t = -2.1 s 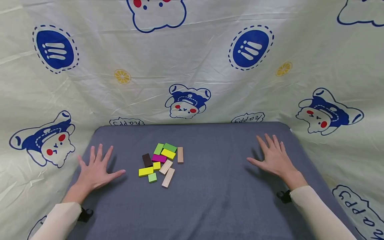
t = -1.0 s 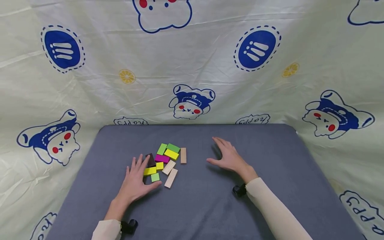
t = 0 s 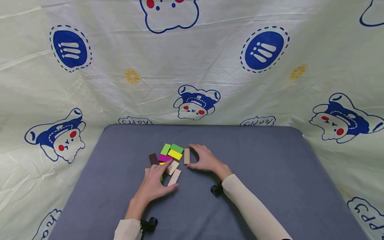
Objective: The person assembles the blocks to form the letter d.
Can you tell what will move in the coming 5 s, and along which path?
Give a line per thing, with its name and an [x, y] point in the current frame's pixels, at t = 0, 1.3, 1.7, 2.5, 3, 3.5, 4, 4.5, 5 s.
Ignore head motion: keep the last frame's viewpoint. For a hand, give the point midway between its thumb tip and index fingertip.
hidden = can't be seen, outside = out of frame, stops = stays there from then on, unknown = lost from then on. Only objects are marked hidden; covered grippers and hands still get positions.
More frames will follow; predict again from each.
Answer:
tan wooden block: [187, 156] [197, 159] [199, 161] [219, 159] [217, 162] [220, 161] [218, 165] stops
long pale wooden block: [175, 177] [183, 183] [185, 185] [206, 188] [212, 189] [218, 187] stops
left hand: [182, 171] [192, 182] [194, 184] [215, 187] [220, 189] [226, 185] stops
right hand: [194, 154] [203, 158] [204, 159] [225, 157] [223, 160] [226, 159] [224, 163] stops

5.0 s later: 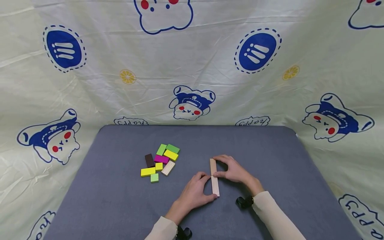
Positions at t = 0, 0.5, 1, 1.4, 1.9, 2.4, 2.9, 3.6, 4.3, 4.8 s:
short pale wooden block: [168, 168] [168, 168] [168, 168] [168, 168] [168, 168] [169, 167] [179, 171] [181, 172] [190, 162] [196, 158]
left hand: [221, 184] [219, 183] [204, 172] [189, 168] [176, 160] [177, 165] [186, 169] [188, 171] [198, 161] [203, 157]
right hand: [219, 165] [220, 164] [219, 171] stops

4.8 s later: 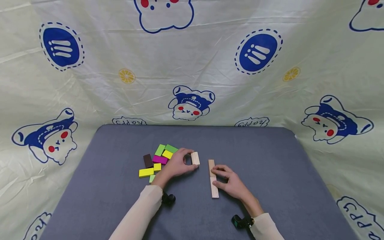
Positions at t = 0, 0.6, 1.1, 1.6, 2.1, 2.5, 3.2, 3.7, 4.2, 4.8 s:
short pale wooden block: [195, 159] [203, 150] [209, 150] [210, 152] stops
green rectangular block: [171, 149] [171, 149] [171, 149] [171, 149] [171, 149] [171, 149] [171, 149] [171, 149] [177, 152] [182, 151]
left hand: [202, 158] [209, 150] [215, 149] [217, 151] [216, 151] [216, 151] [214, 152] [199, 151] [189, 149] [190, 149]

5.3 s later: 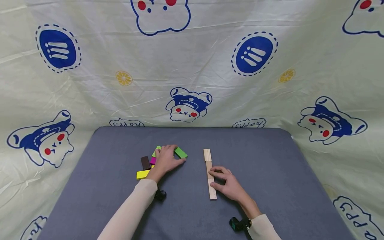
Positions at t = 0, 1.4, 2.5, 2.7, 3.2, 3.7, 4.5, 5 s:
green rectangular block: [181, 153] [193, 145] [205, 141] stops
left hand: [188, 152] [199, 144] [210, 140] [211, 140] [211, 142] [211, 142] [209, 149] [192, 152]

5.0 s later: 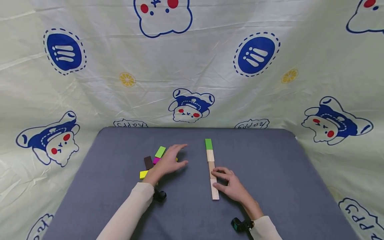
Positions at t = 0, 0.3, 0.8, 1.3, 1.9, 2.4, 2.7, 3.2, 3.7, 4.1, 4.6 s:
yellow rectangular block: [176, 159] [176, 159] [171, 156] [175, 157] [180, 156] [184, 156] [186, 155] [192, 158] [195, 159] [198, 160] [200, 162]
left hand: [194, 153] [185, 154] [182, 154] [183, 159] [188, 156] [193, 155] [195, 154] [200, 157] [203, 158] [207, 159] [209, 162]

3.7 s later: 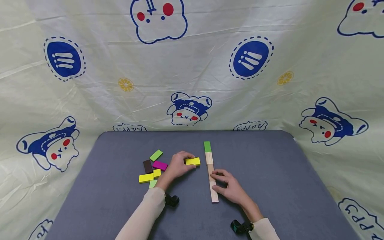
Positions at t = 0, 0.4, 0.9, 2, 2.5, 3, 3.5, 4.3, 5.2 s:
yellow rectangular block: [193, 161] [196, 162] [199, 165] stops
left hand: [202, 161] [206, 162] [208, 164] [210, 163] [209, 163] [211, 161] [206, 164] [180, 157] [165, 150]

